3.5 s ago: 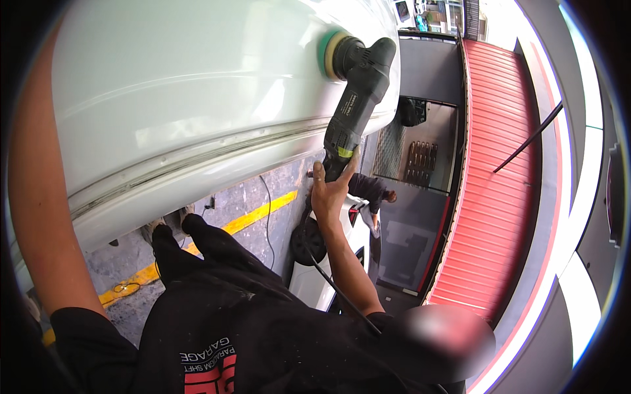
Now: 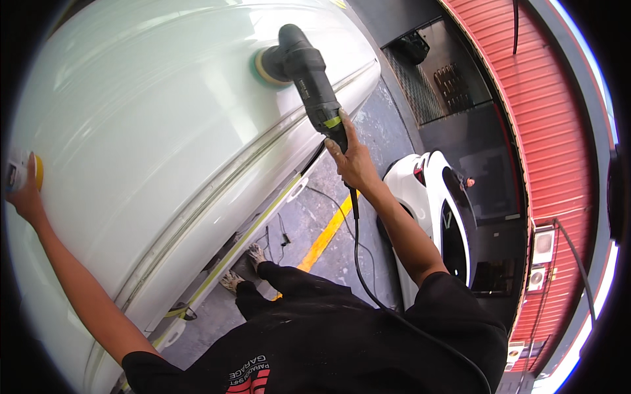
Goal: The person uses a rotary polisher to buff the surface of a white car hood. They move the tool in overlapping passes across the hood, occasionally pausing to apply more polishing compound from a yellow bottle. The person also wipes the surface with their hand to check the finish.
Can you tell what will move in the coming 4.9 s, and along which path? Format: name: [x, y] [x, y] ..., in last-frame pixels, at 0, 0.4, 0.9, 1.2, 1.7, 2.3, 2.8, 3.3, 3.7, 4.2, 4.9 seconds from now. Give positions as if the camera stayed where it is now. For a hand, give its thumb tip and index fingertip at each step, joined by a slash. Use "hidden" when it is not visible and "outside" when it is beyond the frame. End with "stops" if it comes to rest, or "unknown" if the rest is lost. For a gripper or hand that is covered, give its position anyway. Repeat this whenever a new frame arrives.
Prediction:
black polisher with green pad: [309, 79] [300, 107] [378, 67] [371, 49] [321, 16] outside outside outside outside hidden outside
yellow and white polishing compound bottle: [20, 171] hidden [110, 42] [111, 48] [114, 51] [92, 34] [90, 36] [100, 28] [107, 25] [85, 39] [109, 21]
right hand: [326, 143]/[344, 112] [342, 184]/[348, 149] [381, 99]/[392, 86] [372, 80]/[382, 67] [335, 62]/[343, 38] outside outside outside outside [105, 6]/outside outside

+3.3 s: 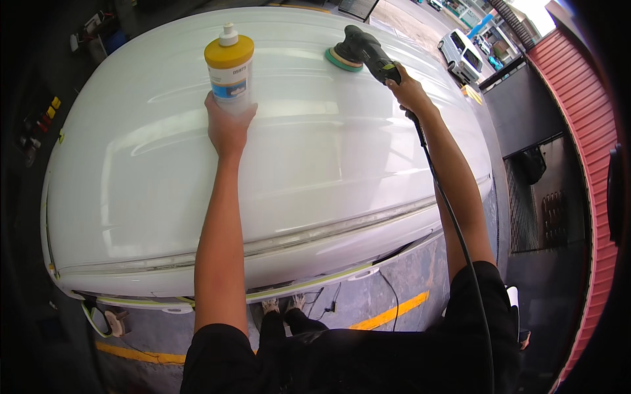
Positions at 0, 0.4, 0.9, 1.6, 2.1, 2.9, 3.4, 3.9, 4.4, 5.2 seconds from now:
black polisher with green pad: [369, 53] [366, 51] [181, 49] [321, 43] [382, 62] [380, 61] [414, 73] [374, 51] [392, 61] [373, 56]
yellow and white polishing compound bottle: [231, 73] [242, 74] [222, 75] [253, 70] [237, 79] [246, 115] stops
left hand: [256, 105]/[215, 92] [255, 107]/[220, 91] [246, 106]/[207, 98] [250, 106]/[213, 94] [248, 106]/[210, 94] [351, 167]/[349, 133] [353, 201]/[362, 174] [357, 192]/[361, 170] [362, 202]/[365, 180] [371, 193]/[374, 168]
right hand: [388, 82]/[396, 65] [385, 78]/[395, 60] [238, 52]/[240, 30] [363, 76]/[366, 52] [390, 93]/[406, 75] [387, 97]/[400, 76] [419, 92]/[431, 81] [398, 88]/[409, 68] [402, 89]/[416, 74] [390, 100]/[408, 79]

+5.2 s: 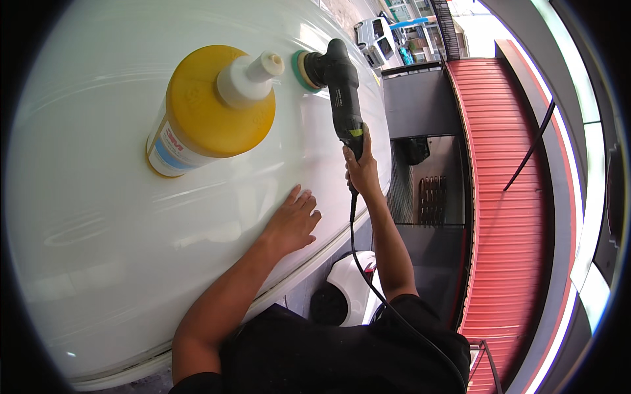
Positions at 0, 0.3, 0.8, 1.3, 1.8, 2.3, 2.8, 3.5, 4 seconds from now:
black polisher with green pad: [342, 91] [360, 107] [361, 105] [348, 97] [342, 88] [333, 80] [362, 101] [354, 123] [336, 149]
left hand: [312, 239]/[315, 214] [298, 249]/[300, 226] [314, 240]/[318, 216] [325, 235]/[329, 213] [321, 238]/[323, 216] [324, 238]/[327, 216] [318, 237]/[319, 218] stops
right hand: [345, 150]/[366, 128] [351, 149]/[374, 129] [346, 156]/[371, 132] [337, 162]/[362, 130] [356, 138]/[371, 118] [354, 142]/[367, 117] [370, 144]/[383, 129] [350, 171]/[368, 155] [344, 211]/[363, 188]

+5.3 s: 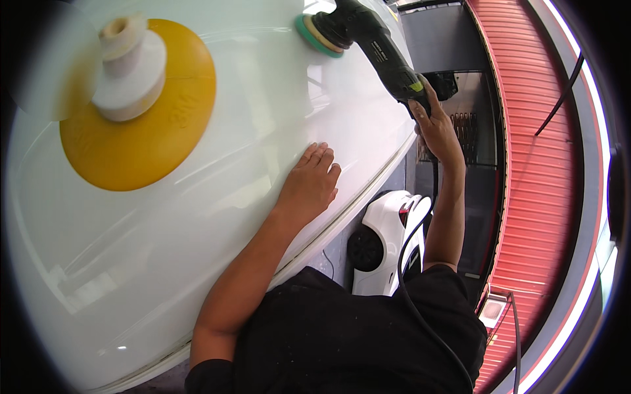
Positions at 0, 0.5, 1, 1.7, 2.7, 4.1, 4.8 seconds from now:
black polisher with green pad: [373, 41] [393, 50] [362, 30] [388, 36] [384, 26] [374, 28] [347, 12]
right hand: [412, 101]/[422, 77] [421, 96]/[430, 79] [389, 88]/[404, 67] [388, 67]/[407, 59] [386, 57]/[405, 47] [382, 73]/[400, 58] [368, 69]/[386, 44]

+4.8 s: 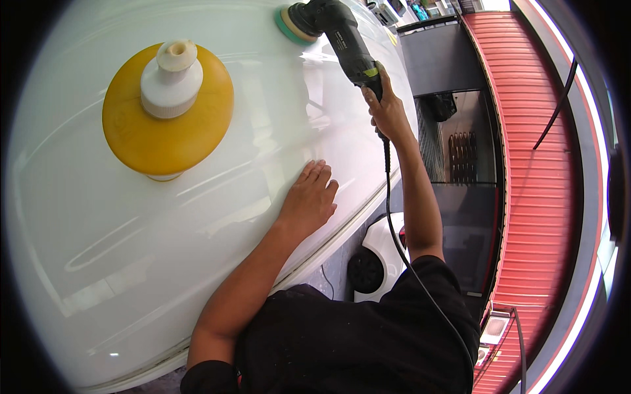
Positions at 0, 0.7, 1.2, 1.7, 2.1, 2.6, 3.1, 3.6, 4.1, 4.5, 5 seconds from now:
black polisher with green pad: [344, 37] [372, 53] [352, 44] [299, 31] [293, 36] [372, 54] [372, 47] [376, 47] [378, 51] [362, 52] [355, 45]
left hand: [333, 205]/[332, 182] [328, 203]/[326, 180] [331, 205]/[330, 184] [328, 205]/[327, 184] [321, 206]/[321, 182] [329, 206]/[328, 184] [334, 207]/[331, 185] [333, 208]/[331, 186] [331, 209]/[329, 188] [322, 205]/[322, 182] [314, 204]/[316, 181]
right hand: [364, 91]/[380, 66] [383, 90]/[398, 75] [353, 90]/[375, 70] [305, 99]/[328, 62] [315, 110]/[329, 82] [380, 92]/[391, 82] [381, 83]/[393, 74] [380, 73]/[393, 67] [381, 75]/[393, 70] [360, 99]/[375, 84] [354, 95]/[366, 76]

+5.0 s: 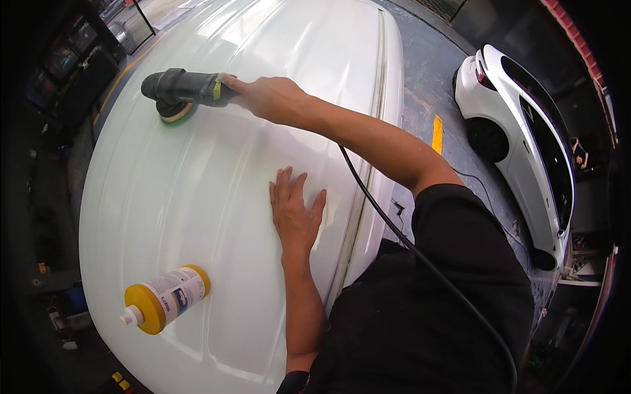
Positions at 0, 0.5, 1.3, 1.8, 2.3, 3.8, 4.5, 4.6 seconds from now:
black polisher with green pad: [185, 90] [228, 25] [228, 108] [293, 22] [275, 52] [278, 157] [308, 69] [304, 77]
right hand: [237, 101]/[227, 77] [247, 38]/[250, 22] [301, 133]/[283, 100] [328, 41]/[333, 19] [333, 82]/[331, 49] [370, 196]/[354, 149] [357, 102]/[359, 66] [359, 114]/[360, 75]

